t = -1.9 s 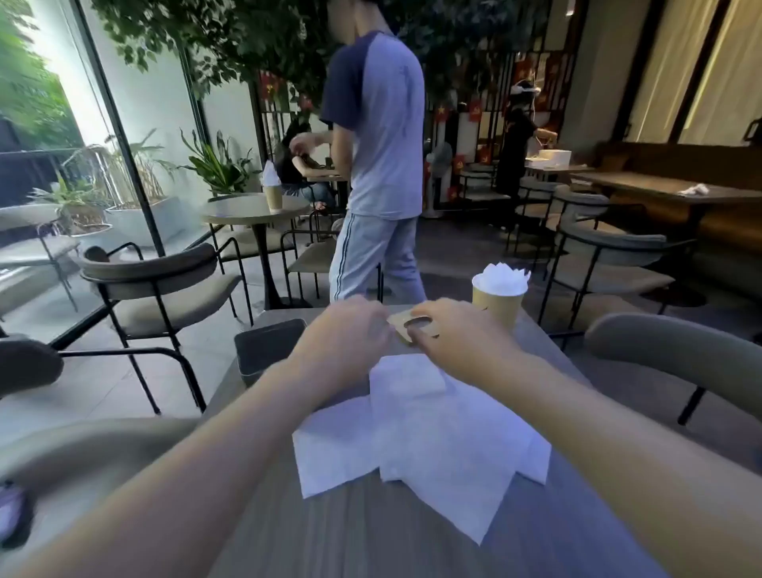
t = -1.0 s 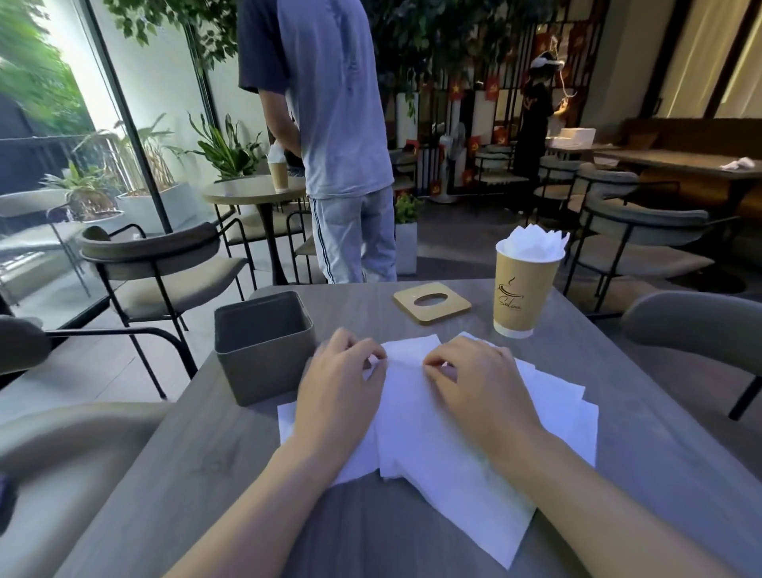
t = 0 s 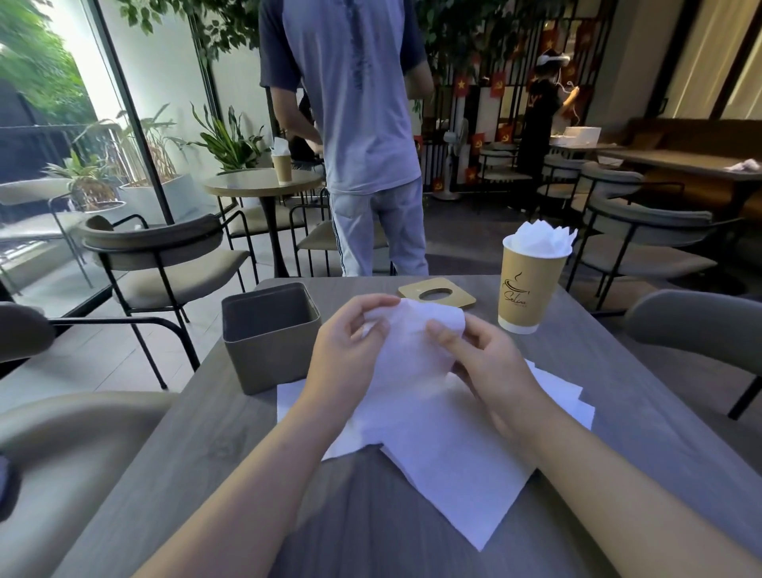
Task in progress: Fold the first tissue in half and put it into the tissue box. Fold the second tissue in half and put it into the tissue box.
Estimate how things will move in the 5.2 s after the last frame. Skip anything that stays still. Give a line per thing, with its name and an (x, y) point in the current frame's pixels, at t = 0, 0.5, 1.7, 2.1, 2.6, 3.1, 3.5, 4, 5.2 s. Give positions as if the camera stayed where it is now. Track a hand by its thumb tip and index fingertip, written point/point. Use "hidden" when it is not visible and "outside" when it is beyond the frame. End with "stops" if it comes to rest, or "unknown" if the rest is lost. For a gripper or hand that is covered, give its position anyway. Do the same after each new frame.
white paper tissue: (405, 364) (413, 351) (431, 341) (388, 326) (288, 307) (275, 323) (263, 320) stops
white paper tissue: (455, 462) (455, 462) (455, 462) (455, 462) (455, 462) (455, 462) (455, 462) (471, 444) (444, 371)
left hand: (383, 327)/(400, 305) (404, 306)/(398, 304) (379, 330)/(383, 332) (329, 296)/(369, 291) (250, 288)/(258, 288) (262, 301)/(245, 354) (348, 322)/(324, 349) (460, 386)/(448, 384) (403, 307)/(409, 311)
right hand: (428, 324)/(419, 323) (443, 301)/(429, 309) (491, 308)/(491, 325) (419, 298)/(402, 293) (312, 283)/(306, 283) (280, 296)/(297, 331) (355, 284)/(368, 308) (489, 400)/(491, 404) (484, 314)/(464, 349)

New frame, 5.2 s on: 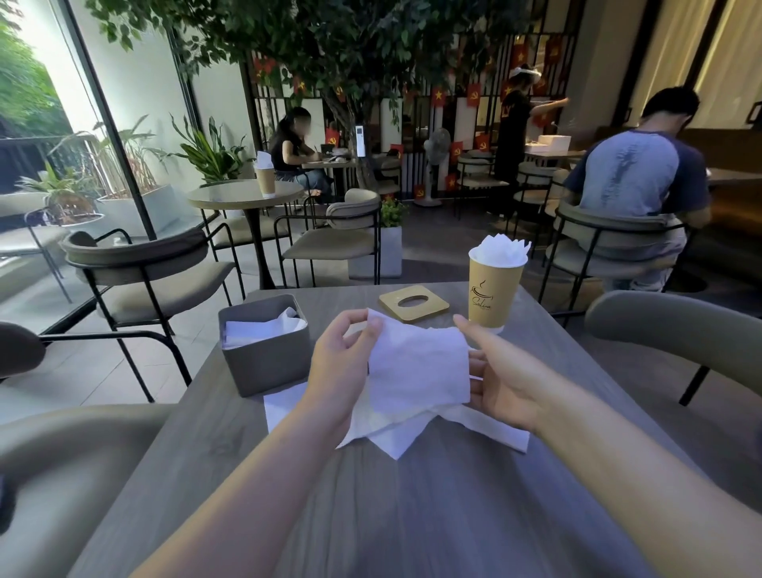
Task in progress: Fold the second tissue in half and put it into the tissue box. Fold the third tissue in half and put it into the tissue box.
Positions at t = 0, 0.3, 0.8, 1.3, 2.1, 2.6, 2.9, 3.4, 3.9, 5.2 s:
white paper tissue: (417, 369) (407, 376) (400, 351) (375, 349) (332, 328) (285, 316) (271, 313) (263, 327) (256, 327) (256, 327)
white paper tissue: (363, 423) (363, 423) (363, 423) (363, 423) (363, 423) (363, 423) (363, 423) (363, 423) (363, 423) (385, 351)
left hand: (379, 316)/(385, 318) (379, 330)/(384, 334) (376, 344)/(389, 337) (335, 334)/(357, 335) (305, 288)/(306, 262) (244, 304)/(261, 308) (240, 308)/(247, 322) (249, 306)/(242, 333) (354, 341)/(357, 357) (356, 312)/(356, 320)
right hand: (449, 319)/(435, 350) (430, 338)/(433, 352) (425, 342)/(407, 339) (395, 326)/(378, 323) (350, 316)/(340, 298) (310, 299)/(307, 299) (297, 304)/(288, 308) (271, 307)/(290, 329) (376, 317)/(388, 339) (398, 343)/(393, 347)

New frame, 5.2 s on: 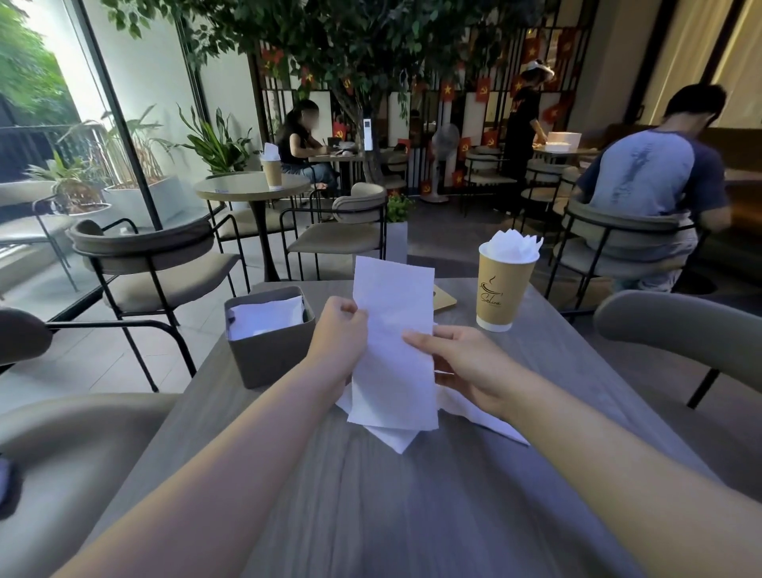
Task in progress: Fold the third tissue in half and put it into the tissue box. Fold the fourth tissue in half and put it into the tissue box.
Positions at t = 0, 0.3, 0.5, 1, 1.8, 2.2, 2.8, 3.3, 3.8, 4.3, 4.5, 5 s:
white paper tissue: (394, 346) (405, 363) (413, 363) (416, 348) (354, 319) (259, 300) (243, 322) (262, 324) stops
white paper tissue: (476, 414) (476, 414) (476, 414) (476, 414) (476, 414) (476, 414) (476, 414) (476, 414) (477, 389) (466, 384) (459, 380) (423, 360)
left hand: (364, 305)/(364, 314) (394, 342)/(391, 345) (395, 349)/(389, 347) (376, 341)/(387, 341) (335, 313)/(342, 313) (242, 304)/(246, 305) (262, 313)/(241, 348) (272, 301)/(261, 319) (425, 371)/(426, 366) (434, 397)/(438, 377) (423, 371)/(422, 364) (394, 333)/(398, 342)
right hand: (407, 338)/(401, 342) (421, 344)/(414, 348) (427, 342)/(420, 347) (446, 335)/(426, 326) (388, 314)/(376, 316) (309, 293)/(303, 295) (283, 303)/(299, 324) (298, 291)/(310, 304) (460, 367)/(470, 352) (448, 370)/(480, 353) (452, 347)/(477, 355) (432, 320)/(424, 332)

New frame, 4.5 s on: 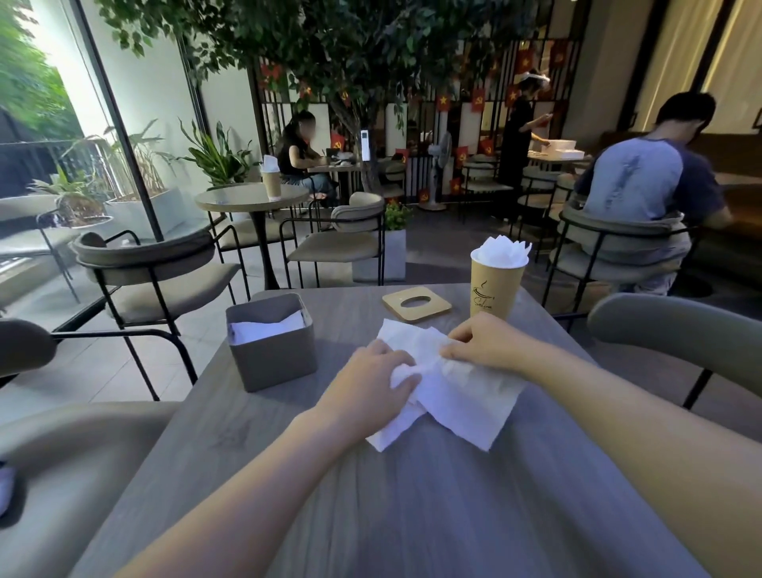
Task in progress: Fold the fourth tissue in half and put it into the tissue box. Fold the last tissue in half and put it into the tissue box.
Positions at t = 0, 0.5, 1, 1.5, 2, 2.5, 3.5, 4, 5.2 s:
white paper tissue: (452, 381) (416, 362) (402, 341) (398, 342) (366, 328) (258, 300) (252, 327) stops
white paper tissue: (395, 427) (395, 427) (395, 427) (395, 427) (395, 427) (395, 427) (395, 427) (391, 385) (427, 346)
left hand: (418, 372)/(417, 367) (389, 336)/(393, 345) (383, 340)/(396, 329) (345, 342)/(366, 333) (335, 312)/(347, 316) (226, 291)/(243, 290) (256, 321)/(249, 333) (378, 352)/(373, 367) (402, 343)/(405, 345)
right hand: (446, 350)/(469, 356) (425, 323)/(418, 335) (426, 327)/(410, 323) (408, 330)/(403, 317) (400, 307)/(413, 272) (308, 299)/(291, 288) (278, 312)/(293, 326) (427, 356)/(435, 362) (430, 336)/(426, 340)

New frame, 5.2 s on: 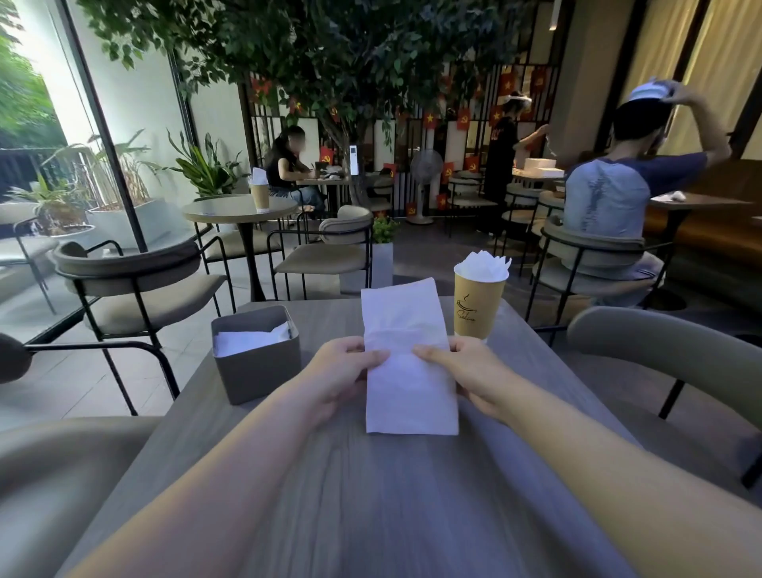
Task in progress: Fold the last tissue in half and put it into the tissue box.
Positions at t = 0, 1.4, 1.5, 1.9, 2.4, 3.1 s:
white paper tissue: (408, 358) (339, 329) (315, 324) (245, 327) (238, 343) (221, 347)
left hand: (386, 355)/(390, 357) (315, 331)/(323, 332) (290, 326)/(299, 328) (212, 330)/(222, 334) (240, 337)/(244, 347) (323, 306)/(317, 315)
right hand: (414, 348)/(410, 351) (367, 319)/(361, 318) (346, 313)/(340, 312) (281, 316)/(270, 320) (266, 322)/(284, 336) (337, 297)/(353, 317)

